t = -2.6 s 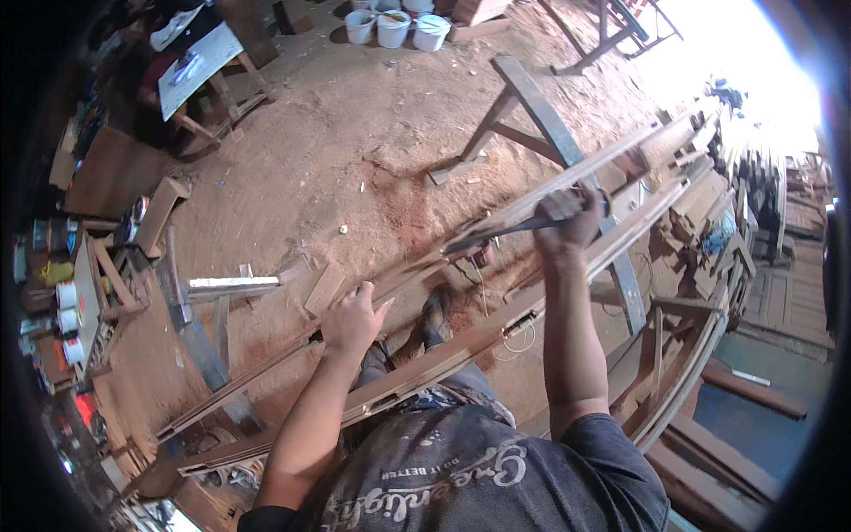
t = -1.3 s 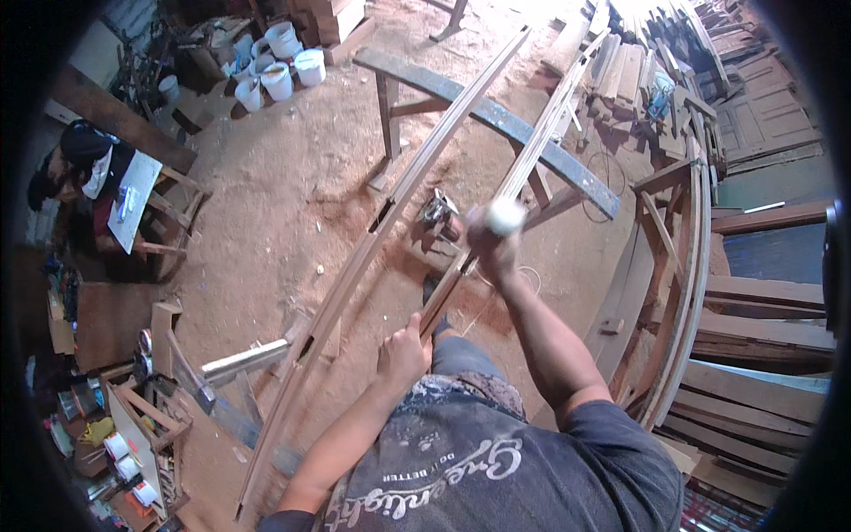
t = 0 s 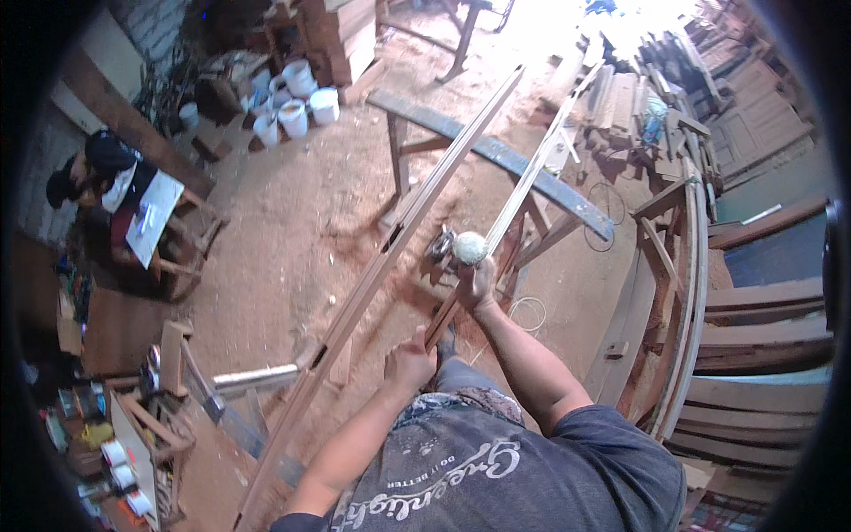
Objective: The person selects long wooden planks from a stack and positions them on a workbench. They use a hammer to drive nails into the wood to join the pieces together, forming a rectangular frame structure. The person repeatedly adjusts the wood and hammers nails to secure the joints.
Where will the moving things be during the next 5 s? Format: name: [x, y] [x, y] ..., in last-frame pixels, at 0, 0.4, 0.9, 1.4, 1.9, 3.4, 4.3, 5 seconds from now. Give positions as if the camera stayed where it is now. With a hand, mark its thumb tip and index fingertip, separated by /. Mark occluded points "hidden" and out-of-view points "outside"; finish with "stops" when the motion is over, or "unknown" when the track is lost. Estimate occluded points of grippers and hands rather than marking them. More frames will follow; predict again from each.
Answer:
long chisel with dark handle and pale mushroomed end: [468, 263] [521, 200] [616, 259] [649, 192] [623, 91] [537, 51] [539, 47] [545, 45]
long reddish-brown grooved beam with mortises: [378, 262] [378, 262] [378, 262] [378, 262] [378, 262] [444, 238] [443, 239] [442, 230]
long lighter-brown grooved beam with mortises: [452, 303] [452, 291] [460, 274] [506, 214] [511, 224] [541, 157] stops
left hand: [435, 350]/[424, 332] [435, 337]/[424, 321] [423, 369]/[400, 341] [515, 227]/[493, 201] [507, 248]/[495, 230] [466, 177]/[451, 165] stops
right hand: [471, 260]/[457, 250] [560, 173]/[522, 187] [615, 242]/[607, 254] [655, 178]/[647, 181] [649, 78]/[633, 83] [543, 42]/[535, 53] [550, 33]/[540, 45] [556, 28]/[548, 41]

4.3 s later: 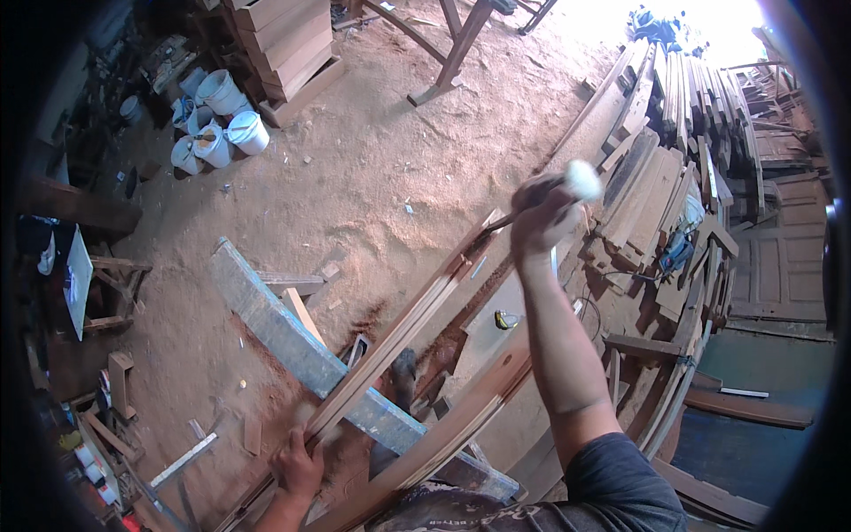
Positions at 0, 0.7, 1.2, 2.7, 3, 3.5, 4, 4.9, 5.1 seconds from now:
long chisel with dark handle and pale mushroomed end: [532, 202] [556, 175] [527, 191] [592, 507] [591, 514] [562, 522] [534, 521] [509, 511] [517, 503]
long reddish-brown grooved beam with mortises: [323, 419] [323, 410] [323, 412] [236, 387] [237, 400] [268, 417] [273, 428] outside outside
long lighter-brown grooved beam with mortises: [425, 455] [425, 455] [425, 455] [425, 455] [425, 455] [425, 455] [425, 455] [324, 500] [309, 490]
left hand: [319, 444]/[303, 425] [323, 436]/[305, 420] [322, 435]/[305, 421] [245, 402]/[227, 379] [251, 401]/[230, 385] [282, 416]/[260, 397] [286, 425]/[247, 396] [335, 499]/[297, 482] [323, 491]/[288, 467]
right hand: [578, 177]/[542, 185] [601, 139]/[567, 160] [562, 146]/[534, 170] [624, 497]/[609, 498] [624, 506]/[610, 505] [594, 511]/[579, 514] [558, 510]/[550, 508] [514, 501]/[506, 502] [520, 496]/[514, 496]

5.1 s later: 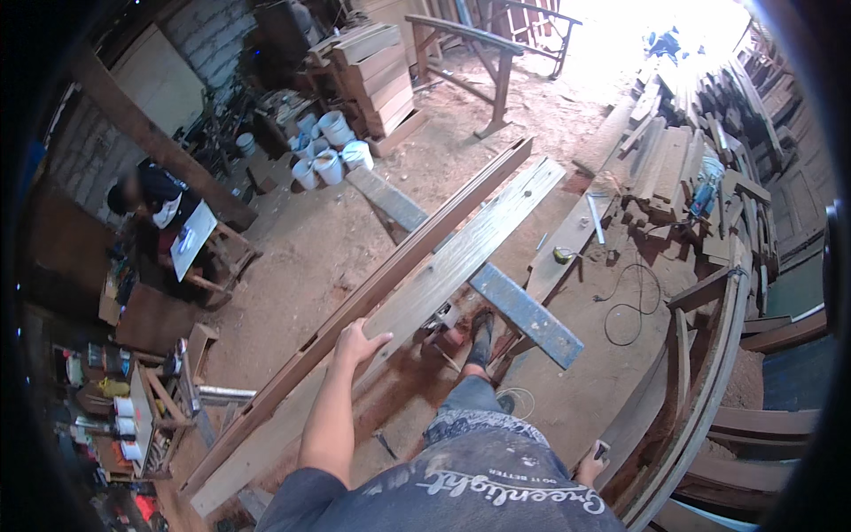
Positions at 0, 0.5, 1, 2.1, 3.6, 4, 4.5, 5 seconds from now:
long chisel with dark handle and pale mushroomed end: [596, 458] [601, 447] [605, 444] [589, 470] [563, 494] outside outside outside
long lighter-brown grooved beam with mortises: [382, 332] [392, 324] [393, 313] [402, 349] [364, 453] stops
left hand: [394, 340]/[368, 321] [385, 352]/[378, 321] [372, 348]/[365, 330] [406, 364]/[381, 342] [448, 438]/[449, 423] [391, 444]/[384, 434] [502, 491]/[496, 477] [387, 498]/[379, 496]
right hand: [599, 443]/[593, 453] [605, 428]/[597, 443] [613, 426]/[601, 442] [583, 457]/[571, 472] [557, 492]/[566, 492] outside outside outside

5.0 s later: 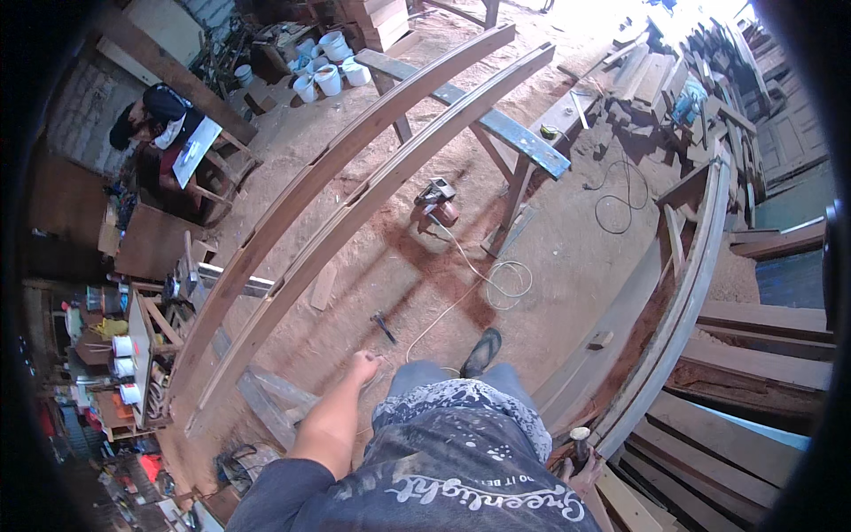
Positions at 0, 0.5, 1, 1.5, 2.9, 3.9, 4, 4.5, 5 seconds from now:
short pale yellow plank: [638, 503] [638, 503] [638, 503] [638, 503] [634, 505] [752, 484] [790, 397] [482, 61] [486, 90]
left hand: [387, 357]/[378, 360] [387, 401]/[383, 400] [391, 382]/[382, 373] [429, 366]/[423, 359] [345, 369]/[332, 360] [409, 369]/[398, 366] [413, 352]/[404, 350] [378, 331]/[375, 336] [383, 339]/[375, 344]
right hand: [568, 464]/[593, 449] [567, 467]/[600, 458] [550, 470]/[583, 476] [563, 499]/[581, 504] [656, 528]/outside unknown

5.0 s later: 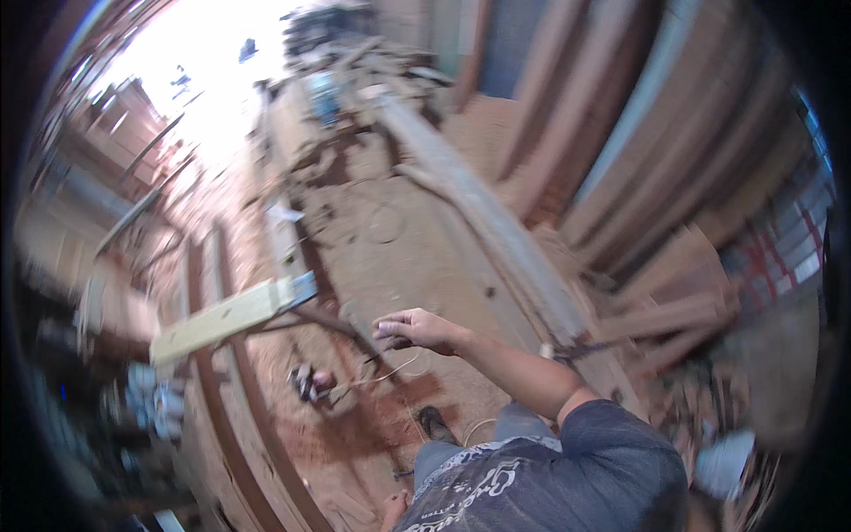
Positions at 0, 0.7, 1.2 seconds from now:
left hand: [404, 488]/[406, 495] [466, 410]/[456, 409] [432, 435]/[423, 437]
right hand: [389, 319]/[383, 322] [690, 295]/[688, 297] [721, 267]/[723, 265]

